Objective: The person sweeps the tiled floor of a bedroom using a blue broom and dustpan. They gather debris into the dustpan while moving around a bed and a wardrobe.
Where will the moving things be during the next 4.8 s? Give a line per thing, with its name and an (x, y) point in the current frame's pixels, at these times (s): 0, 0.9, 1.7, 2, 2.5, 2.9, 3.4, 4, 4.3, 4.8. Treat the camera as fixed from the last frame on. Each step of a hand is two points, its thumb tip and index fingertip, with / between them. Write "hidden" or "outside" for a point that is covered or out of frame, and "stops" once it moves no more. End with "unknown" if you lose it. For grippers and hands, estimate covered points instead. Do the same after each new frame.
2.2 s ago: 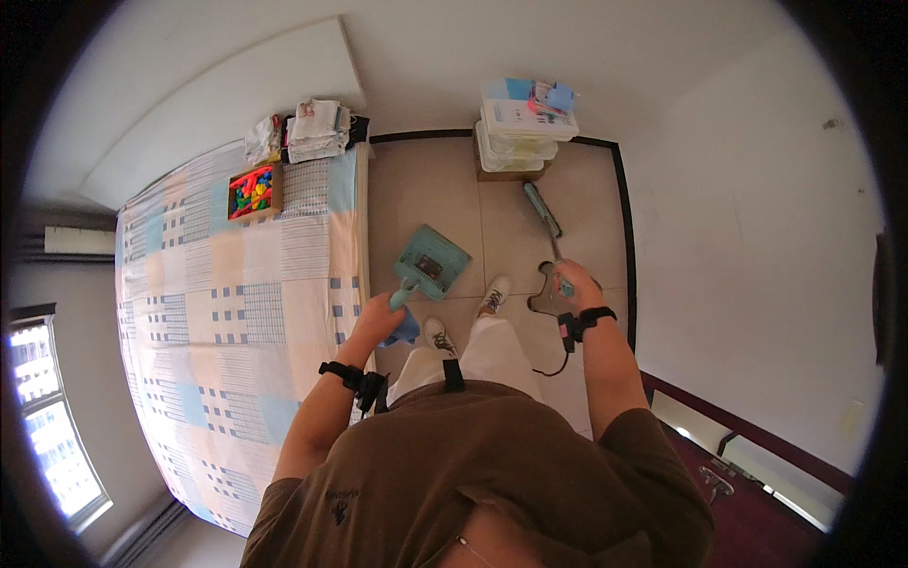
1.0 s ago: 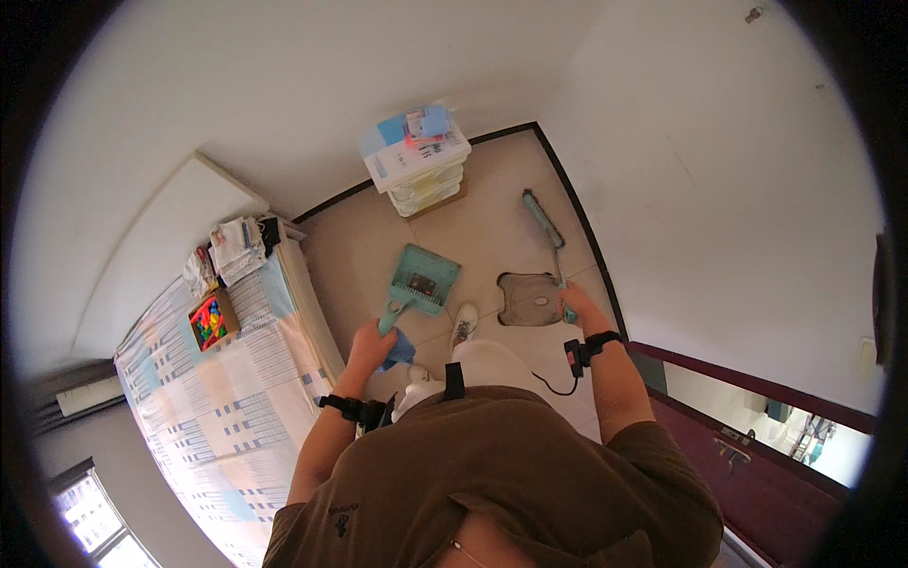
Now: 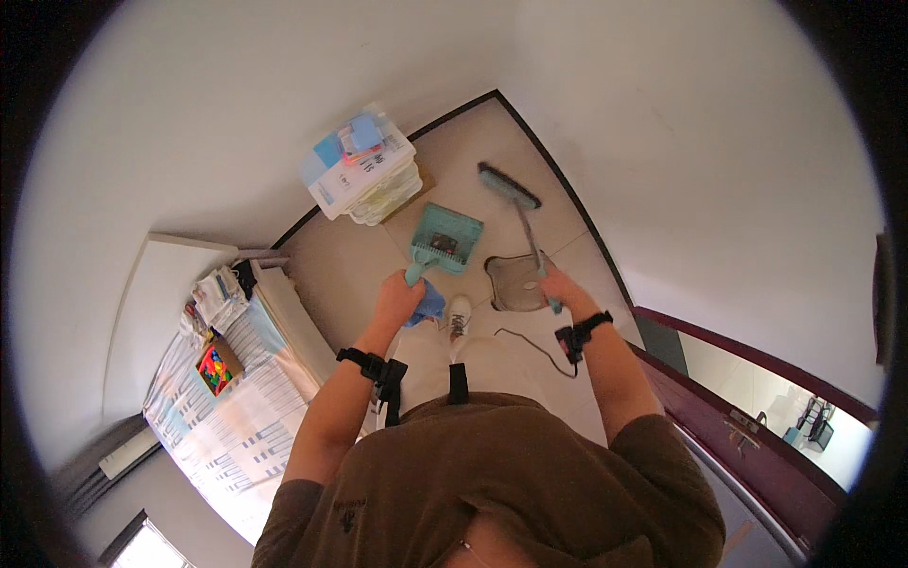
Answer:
teal broom: (511, 189) (510, 142) (472, 202) (496, 203) (547, 186) (457, 246) (477, 212) (423, 296) (425, 300) (461, 306)
teal long-handled dustpan: (445, 239) (433, 220) (434, 226) (444, 237) (433, 263) (426, 279) (418, 305) (400, 352) (401, 381) (453, 396)
blue cloth: (428, 304) (427, 304) (428, 303) (421, 303) (381, 344) (377, 352) (374, 376) (379, 407) (389, 428) (425, 442)
left hand: (421, 280)/(413, 281) (420, 281)/(413, 286) (422, 281)/(412, 284) (417, 279)/(406, 280) (377, 321)/(369, 318) (372, 331)/(365, 328) (367, 354)/(360, 351) (368, 395)/(361, 392) (376, 414)/(368, 411) (420, 431)/(409, 423)
right hand: (544, 286)/(547, 261) (535, 196)/(537, 187) (552, 298)/(548, 270) (588, 302)/(585, 281) (557, 272)/(565, 253) (524, 350)/(524, 326) (531, 313)/(527, 295) (492, 399)/(490, 372) (492, 431)/(491, 403) (492, 442)/(495, 413)

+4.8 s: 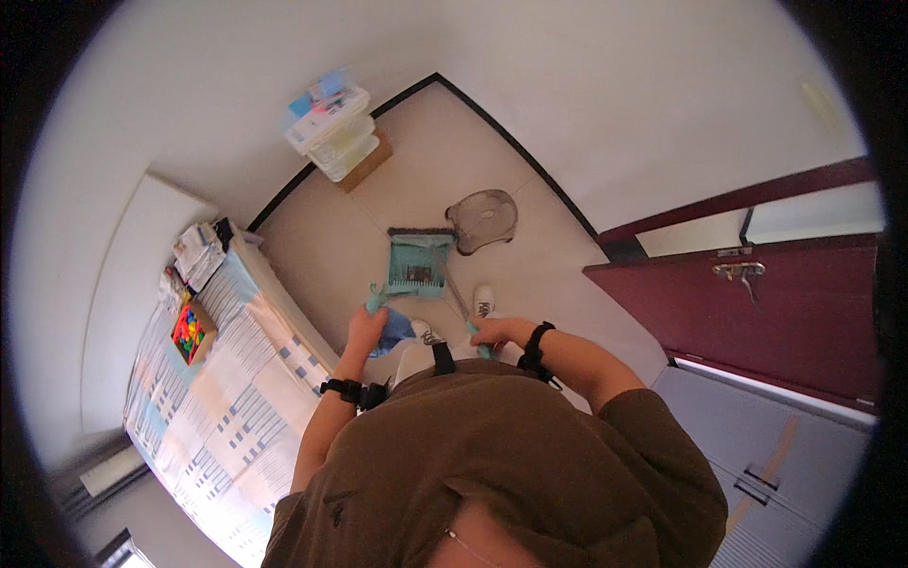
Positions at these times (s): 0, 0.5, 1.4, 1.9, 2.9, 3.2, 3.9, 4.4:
teal broom: (424, 239) (426, 239) (426, 239) (426, 239) (387, 185) (378, 164) (445, 187) (568, 201)
teal long-handled dustpan: (417, 267) (446, 262) (440, 259) (423, 265) (348, 297) (338, 293) (364, 305) (443, 280)
blue cloth: (394, 329) (398, 340) (400, 337) (394, 334) (342, 356) (331, 358) (356, 374) (436, 366)
dark red wooden door: (752, 315) (783, 312) (770, 333) (783, 418) stops
left hand: (386, 309)/(376, 312) (391, 317)/(380, 319) (394, 317)/(386, 320) (385, 315)/(377, 316) (329, 339)/(322, 341) (317, 345)/(313, 347) (338, 359)/(331, 359) (422, 349)/(412, 352)
right hand: (473, 343)/(472, 317) (686, 258)/(690, 253) (702, 288)/(712, 285) (481, 336)/(484, 329) (502, 302)/(497, 293) (496, 280)/(489, 259) (632, 281)/(617, 262) (636, 259)/(631, 253)

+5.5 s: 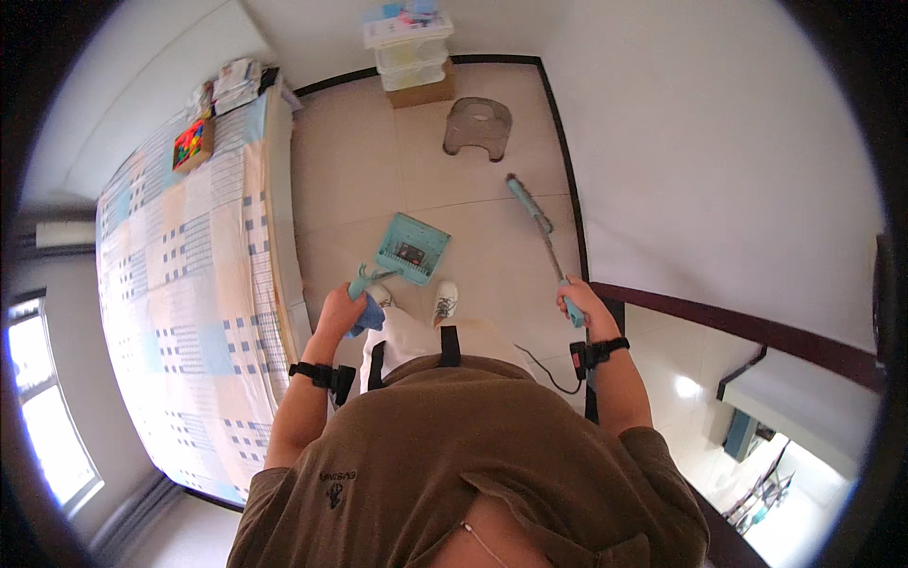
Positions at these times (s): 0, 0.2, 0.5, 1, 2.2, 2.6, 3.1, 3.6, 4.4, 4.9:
teal broom: (531, 204) (515, 198) (412, 240) (416, 193) (340, 207) (338, 237) (345, 305) (320, 280) (310, 295) (319, 312)
teal long-handled dustpan: (411, 250) (389, 263) (376, 268) (354, 280) (323, 324) (346, 348) (349, 356) (354, 364) stops
blue cloth: (369, 315) (356, 336) (356, 340) (345, 361) (362, 379) (402, 395) (401, 392) (413, 385) (412, 382) (411, 376)
left hand: (361, 293)/(356, 293) (345, 316)/(341, 315) (343, 323)/(340, 323) (329, 343)/(328, 345) (341, 371)/(342, 376) (379, 394)/(381, 397) (381, 396)/(383, 400) (396, 393)/(399, 394) (396, 390)/(399, 393) (393, 383)/(397, 387)
right hand: (560, 293)/(568, 276) (526, 275)/(536, 260) (485, 321)/(484, 298) (480, 266)/(482, 244) (404, 226)/(402, 220) (420, 250)/(410, 233) (416, 239)/(400, 235) (398, 262)/(383, 249) (378, 248)/(363, 241) (399, 278)/(381, 270)

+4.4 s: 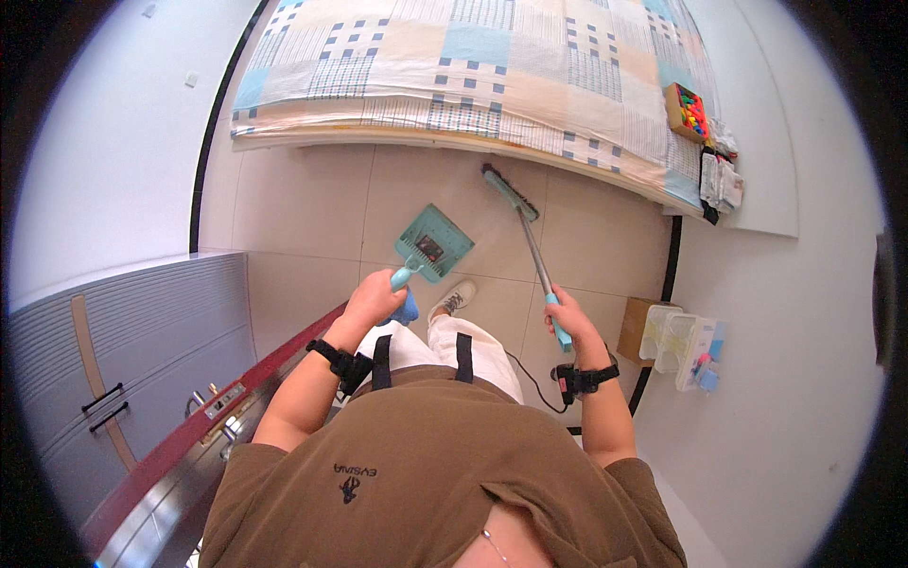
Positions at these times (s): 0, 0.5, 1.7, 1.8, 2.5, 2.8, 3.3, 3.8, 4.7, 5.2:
teal broom: (511, 193) (488, 193) (431, 213) (429, 213) (387, 242) (392, 201) (369, 279) (478, 227) (379, 286) (485, 312)
teal long-handled dustpan: (433, 243) (437, 246) (357, 309) (359, 310) (349, 312) (341, 303) (350, 297) (349, 289) (335, 306) (371, 331)
blue cloth: (406, 308) (416, 313) (355, 375) (355, 373) (352, 367) (350, 366) (348, 363) (333, 360) (321, 346) (343, 377)
left hand: (401, 289)/(394, 286) (412, 292)/(403, 290) (345, 358)/(341, 357) (345, 356)/(342, 355) (340, 353)/(336, 351) (337, 352)/(334, 352) (336, 347)/(333, 347) (325, 342)/(324, 340) (317, 327)/(315, 321) (344, 360)/(339, 354)
right hand: (547, 310)/(553, 286) (506, 308)/(514, 283) (477, 293)/(478, 279) (468, 296)/(470, 281) (466, 325)/(470, 297) (439, 285)/(443, 263) (482, 348)/(475, 320) (520, 322)/(526, 302) (445, 412)/(455, 385) (469, 394)/(486, 377)

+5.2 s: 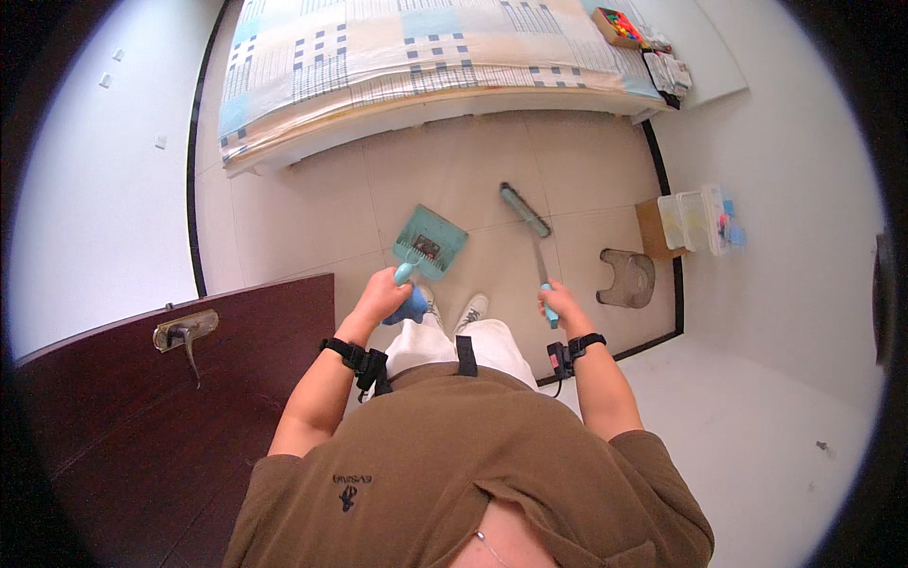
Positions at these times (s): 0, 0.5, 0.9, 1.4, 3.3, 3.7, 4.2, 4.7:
teal broom: (525, 212) (497, 245) (601, 272) (551, 254) (565, 368) (550, 371) (527, 373) (531, 376)
teal long-handled dustpan: (428, 243) (466, 250) (480, 251) (476, 253) (471, 319) (491, 369) (476, 389) (426, 406)
blue cloth: (410, 307) (432, 300) (429, 298) (412, 314) (411, 342) (434, 390) (416, 408) (371, 435)
left hand: (407, 284)/(399, 284) (431, 280)/(422, 276) (430, 274)/(420, 270) (413, 293)/(410, 288) (424, 326)/(420, 319) (449, 376)/(445, 367) (424, 394)/(420, 384) (375, 420)/(371, 413)
right hand: (541, 296)/(549, 280) (574, 365)/(569, 345) (598, 359)/(604, 345) (536, 351)/(546, 334) (531, 444)/(541, 434) (511, 430)/(520, 417) (519, 455)/(529, 435) (508, 440)/(522, 422)

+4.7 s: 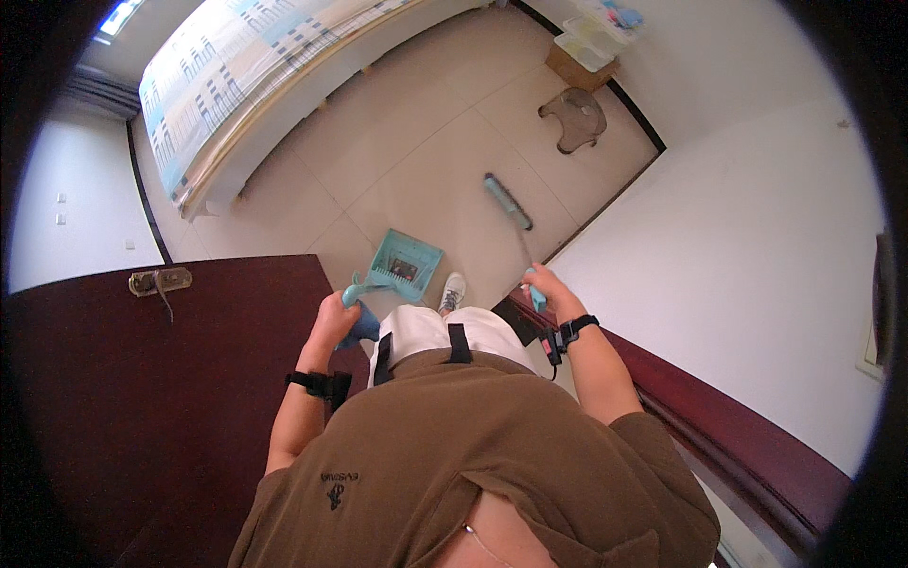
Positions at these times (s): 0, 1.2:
teal broom: (508, 203) (391, 210)
teal long-handled dustpan: (404, 266) (358, 297)
blue cloth: (363, 327) (363, 370)
left hand: (356, 303)/(353, 302) (346, 360)/(344, 358)
right hand: (526, 282)/(536, 264) (459, 279)/(456, 260)

